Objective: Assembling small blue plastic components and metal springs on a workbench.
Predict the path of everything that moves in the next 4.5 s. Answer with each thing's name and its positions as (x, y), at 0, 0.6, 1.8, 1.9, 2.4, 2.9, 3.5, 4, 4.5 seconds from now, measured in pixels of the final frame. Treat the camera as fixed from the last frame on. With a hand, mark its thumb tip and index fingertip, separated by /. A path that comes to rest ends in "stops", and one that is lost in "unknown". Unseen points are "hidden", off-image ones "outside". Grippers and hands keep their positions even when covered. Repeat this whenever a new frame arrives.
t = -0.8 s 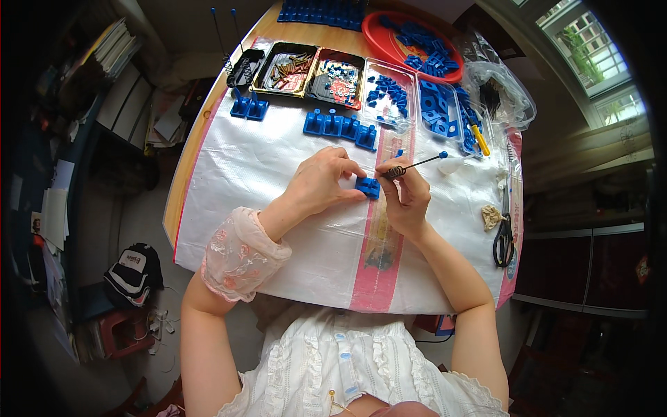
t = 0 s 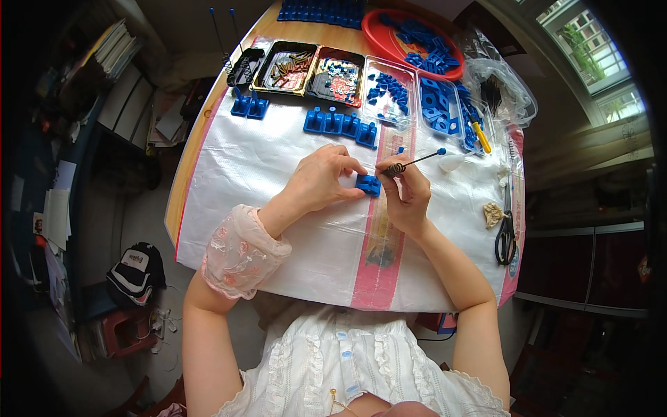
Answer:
black spring antenna rod with blue tip: (406, 165) (406, 166) (410, 166) (410, 165) (412, 164) (422, 169) (427, 169) stops
right hand: (379, 173)/(378, 166) (377, 172)/(379, 167) (380, 171)/(381, 166) (381, 172)/(380, 167) (381, 172)/(382, 165) (387, 180)/(385, 165) (390, 181)/(387, 163) (389, 180)/(391, 163) (388, 179)/(405, 151)

